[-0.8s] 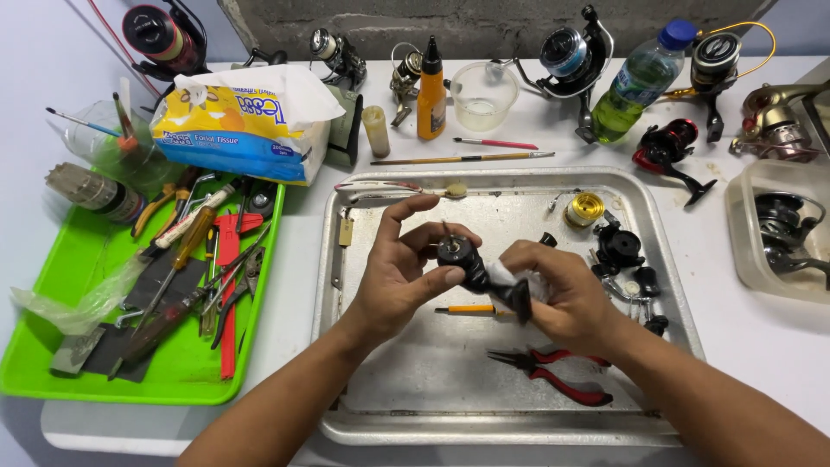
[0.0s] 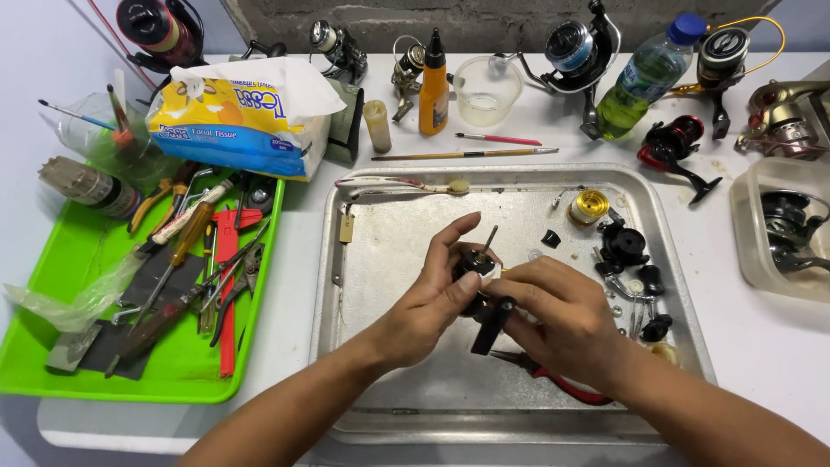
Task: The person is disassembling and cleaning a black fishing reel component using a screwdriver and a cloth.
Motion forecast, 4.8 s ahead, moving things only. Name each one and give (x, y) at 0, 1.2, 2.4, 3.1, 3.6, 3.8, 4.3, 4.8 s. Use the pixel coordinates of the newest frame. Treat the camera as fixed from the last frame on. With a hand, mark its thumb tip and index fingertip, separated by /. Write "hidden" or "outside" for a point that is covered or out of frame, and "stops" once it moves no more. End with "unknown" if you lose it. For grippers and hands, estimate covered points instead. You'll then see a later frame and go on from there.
black fishing reel body: (477, 285) (474, 286) (468, 316) (470, 317) (470, 310) (459, 308) (465, 306) (448, 288)
white cleaning tissue: (493, 276) (518, 307) (520, 303) (519, 315) (502, 333) (523, 289) (528, 286) (499, 270)
left hand: (469, 276)/(475, 220) (478, 299)/(458, 195) (469, 336)/(494, 222) (471, 333)/(489, 226) (462, 332)/(472, 233) (470, 327)/(471, 206) (503, 300)/(498, 314) (480, 279)/(481, 291)
right hand: (489, 298)/(482, 289) (498, 299)/(481, 283) (502, 306)/(479, 302) (480, 312)/(480, 302) (491, 308)/(501, 323) (522, 248)/(505, 249) (502, 291)/(498, 275) (510, 280)/(506, 257)

